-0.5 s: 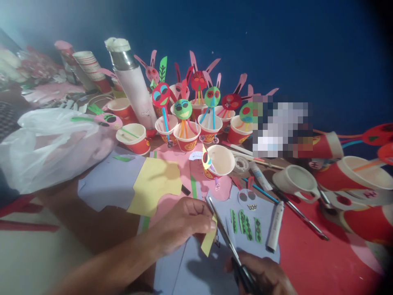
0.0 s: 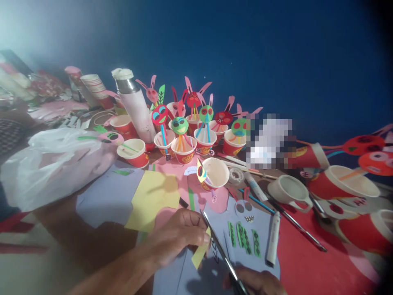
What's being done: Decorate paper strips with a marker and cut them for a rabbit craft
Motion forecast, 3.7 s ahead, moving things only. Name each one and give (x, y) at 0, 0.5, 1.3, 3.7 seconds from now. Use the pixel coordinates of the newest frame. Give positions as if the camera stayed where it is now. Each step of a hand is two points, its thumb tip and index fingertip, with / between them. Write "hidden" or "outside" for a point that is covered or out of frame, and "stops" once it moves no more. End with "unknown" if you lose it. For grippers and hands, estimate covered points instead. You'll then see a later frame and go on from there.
black-handled scissors: hidden (273, 261) (263, 254) hidden
yellow paper strip: (201, 248) (218, 250) (234, 259) (207, 219)
left hand: (207, 241)/(205, 245) (223, 234)/(211, 246) (237, 246)/(223, 262) (212, 222)/(204, 225)

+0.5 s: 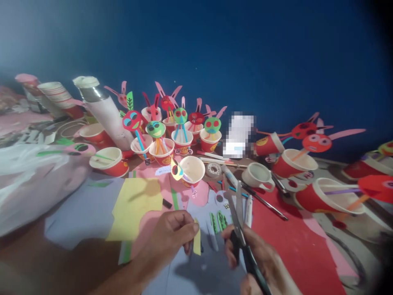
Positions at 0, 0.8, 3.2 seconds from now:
yellow paper strip: (197, 238) (211, 243) (186, 213)
left hand: (200, 223)/(191, 237) (213, 231)/(203, 248) (190, 214)/(184, 219)
right hand: (233, 281)/(222, 237) (208, 258)/(216, 232) unknown

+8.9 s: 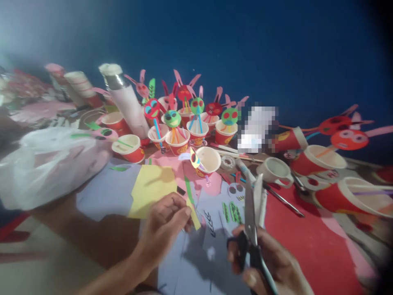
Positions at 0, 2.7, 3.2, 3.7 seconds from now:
black-handled scissors: (252, 240) hidden hidden (221, 235)
yellow paper strip: (193, 216) (194, 200) (198, 201) (201, 202)
left hand: (187, 206)/(184, 215) (201, 203)/(195, 213) (204, 209)/(200, 216) (207, 211)/(203, 217)

